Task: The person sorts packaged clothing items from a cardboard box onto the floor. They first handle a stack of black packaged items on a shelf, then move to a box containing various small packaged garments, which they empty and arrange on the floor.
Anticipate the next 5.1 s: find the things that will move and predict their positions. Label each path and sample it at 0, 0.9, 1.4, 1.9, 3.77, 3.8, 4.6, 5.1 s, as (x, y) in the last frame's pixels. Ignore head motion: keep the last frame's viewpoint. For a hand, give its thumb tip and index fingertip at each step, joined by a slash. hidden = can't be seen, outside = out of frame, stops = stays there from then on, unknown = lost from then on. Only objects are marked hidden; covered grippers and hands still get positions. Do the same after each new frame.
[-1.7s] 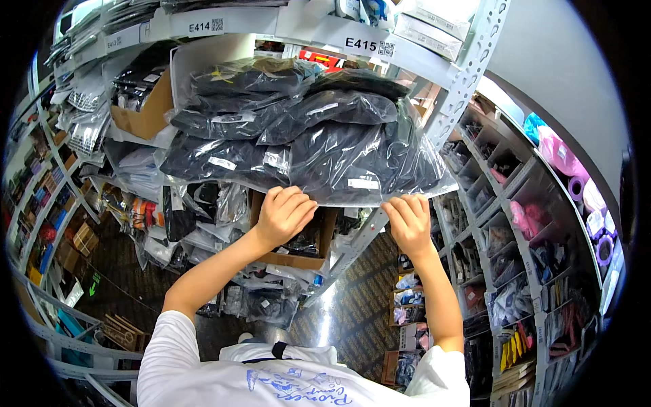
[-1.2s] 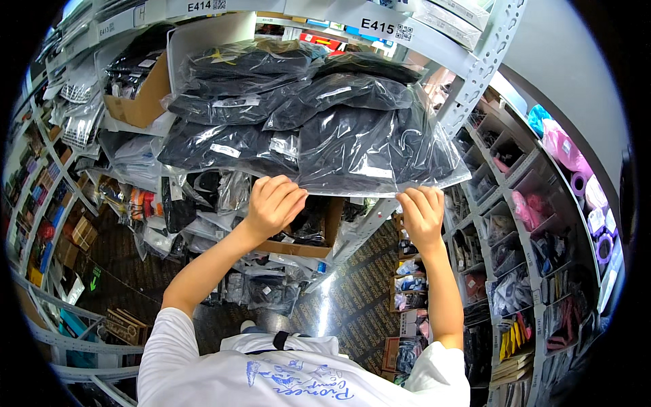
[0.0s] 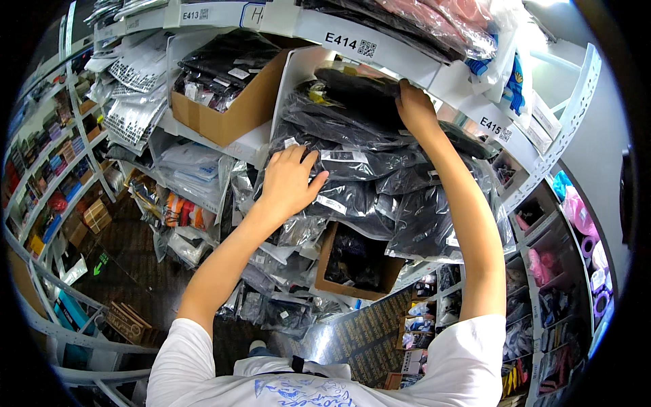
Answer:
bagged black garment with yellow ribbon tag: (358, 94) (347, 105) (348, 110) (345, 96) (348, 99) (344, 97) (344, 120) (344, 120)
stack of bagged black garments: (341, 178) (341, 178) (341, 178) (341, 178) (327, 152) (324, 149) (320, 168) (318, 169)
left hand: (324, 174)/(315, 152) (324, 177)/(316, 154) (324, 176)/(316, 154) (324, 172)/(314, 153) (319, 153)/(325, 151) (321, 153)/(326, 151) (306, 166)/(312, 162) (305, 164)/(312, 156)
right hand: (398, 95)/(399, 78) (339, 121)/(339, 91) (344, 130)/(341, 104) (366, 112)/(357, 97) (369, 122)/(352, 100) (368, 122)/(352, 100) (352, 150)/(348, 146) (352, 159)/(355, 152)

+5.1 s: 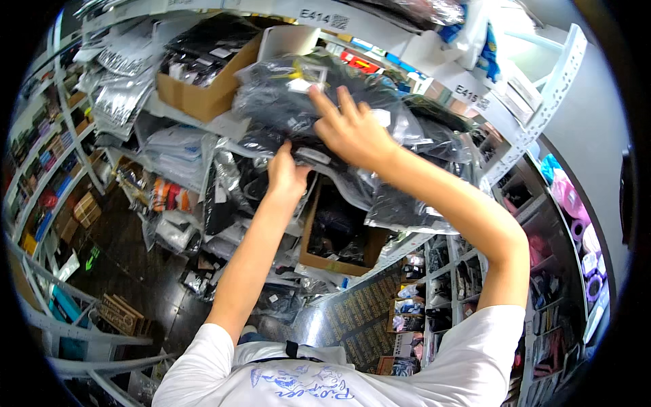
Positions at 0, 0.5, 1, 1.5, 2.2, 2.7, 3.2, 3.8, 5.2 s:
bagged black garment with yellow ribbon tag: (325, 94) (337, 104) (330, 98) (333, 94) (340, 94) (338, 93) (332, 96) hidden hidden
bagged black garment with yellow ribbon tag: (437, 112) (437, 112) (437, 112) (437, 112) (418, 106) (419, 101) (416, 93) (345, 89) (338, 82)
stack of bagged black garments: (300, 142) (281, 137) (290, 129) (287, 122) (330, 151) stops
black garment in clear bag: (437, 142) (437, 142) (437, 142) (437, 142) (437, 142) (437, 142) (437, 142) (437, 142) (434, 156)
left hand: (288, 136)/(295, 130) (285, 124)/(294, 115) (279, 115)/(294, 105) (277, 104)/(295, 94) (346, 108)/(341, 84) (340, 120)/(335, 96) (344, 116)/(336, 92) (307, 117)/(309, 107) (356, 142)/(361, 96)
right hand: (331, 128)/(335, 122) (323, 145)/(331, 138) (319, 137)/(325, 129) (314, 130)/(321, 122) (433, 117)/(435, 99) (434, 102)/(432, 86) (434, 105)/(440, 101) (327, 124)/(323, 92) (473, 179)/(473, 171)

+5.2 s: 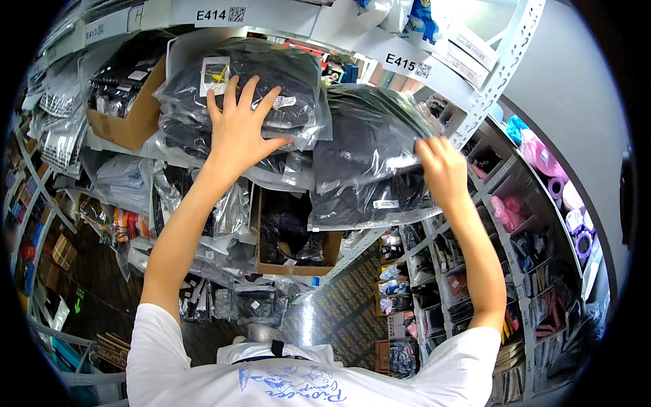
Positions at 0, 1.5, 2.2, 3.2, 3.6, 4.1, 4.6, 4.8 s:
large black garment in clear bag: (376, 201) (376, 201) (376, 201) (397, 194) (383, 183) (403, 180) (397, 175) (384, 170)
black garment in clear bag: (371, 137) (406, 135) (376, 120) (378, 130) (371, 127) (367, 113) stops
left hand: (281, 139)/(277, 88) (378, 78)/(379, 87) (351, 92)/(340, 82) (333, 156)/(382, 152) (325, 153)/(375, 139) (372, 148)/(413, 143) (370, 138)/(415, 129) (371, 138)/(413, 131)
right hand: (422, 155)/(421, 146) (463, 153)/(451, 144) (419, 136)/(423, 129) (432, 176)/(417, 180) (420, 173)/(411, 177) (426, 159)/(430, 161) (389, 189)/(395, 176) (372, 181)/(374, 171)

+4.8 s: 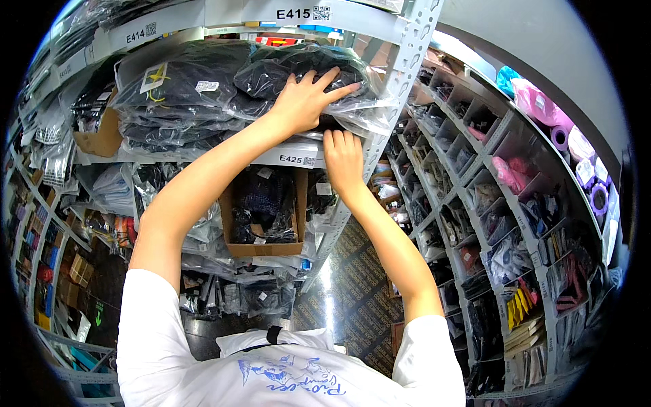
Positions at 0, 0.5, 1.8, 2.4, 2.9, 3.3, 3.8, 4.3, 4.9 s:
large black garment in clear bag: (325, 130) (274, 129) (274, 129) (274, 129) (274, 129) (274, 129) hidden hidden hidden
flat black clothing packets with white labels: (95, 88) (95, 88) (95, 88) (95, 88) (95, 88) (95, 88) (95, 88) (112, 69) (68, 149)
left hand: (317, 102)/(358, 85) (315, 131)/(354, 103) (168, 116)/(149, 94) (146, 139)/(122, 130) (140, 152)/(120, 138) (89, 145)/(83, 128) (101, 144)/(96, 135) (100, 153)/(94, 133) (63, 206)/(69, 191)
right hand: (329, 147)/(330, 137) (326, 157)/(321, 137) (308, 119)/(308, 90) (300, 177)/(298, 146) (248, 199)/(242, 171) (214, 177)/(194, 161) (105, 124)/(96, 104) (132, 72)/(136, 61) (69, 200)/(66, 184)

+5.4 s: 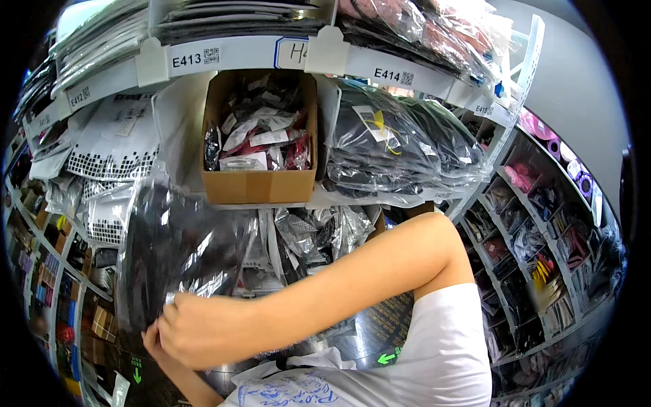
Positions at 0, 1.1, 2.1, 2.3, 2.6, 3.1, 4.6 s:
flat black clothing packets with white labels: (188, 259) (202, 278) (226, 300) (232, 304) (232, 311) (236, 308) (178, 330)
left hand: (168, 329)/(167, 319) (206, 335)/(193, 307) (218, 342)/(205, 309) (222, 343)/(211, 310) (219, 344)/(211, 318) (215, 333)/(220, 317) (161, 354)/(157, 327)
right hand: (193, 346)/(189, 328) (244, 286)/(251, 249) (260, 297)/(266, 261) (267, 305)/(272, 266) (268, 325)/(271, 274) (273, 322)/(280, 267) (288, 187)/(292, 167)

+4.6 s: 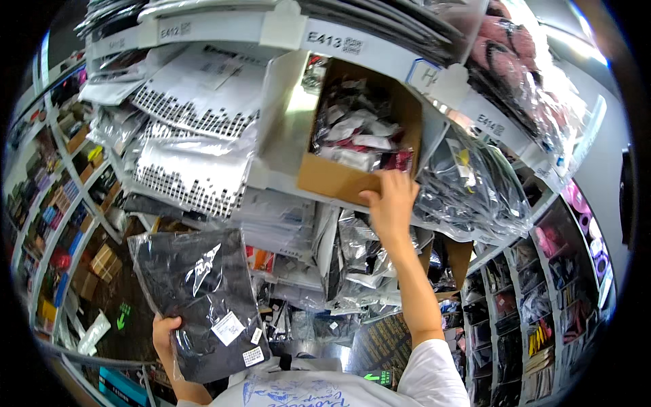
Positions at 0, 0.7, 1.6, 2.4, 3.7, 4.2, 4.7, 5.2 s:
flat black clothing packets with white labels: (203, 300) (185, 319) (289, 236) (275, 165) (300, 131) (280, 131) (285, 126) (285, 126)
left hand: (177, 321)/(178, 292) (165, 340)/(165, 311) (240, 205)/(247, 196) (268, 178)/(297, 174) (270, 184)/(281, 184) (286, 188)/(264, 167) (286, 227)/(258, 197) (304, 202)/(269, 175)
right hand: (365, 192)/(377, 174) (355, 222)/(365, 196) (328, 259)/(341, 211) (281, 113)/(296, 94) (315, 83)/(317, 68) (291, 72)/(293, 66) (374, 173)/(372, 160) (379, 200)/(378, 179)

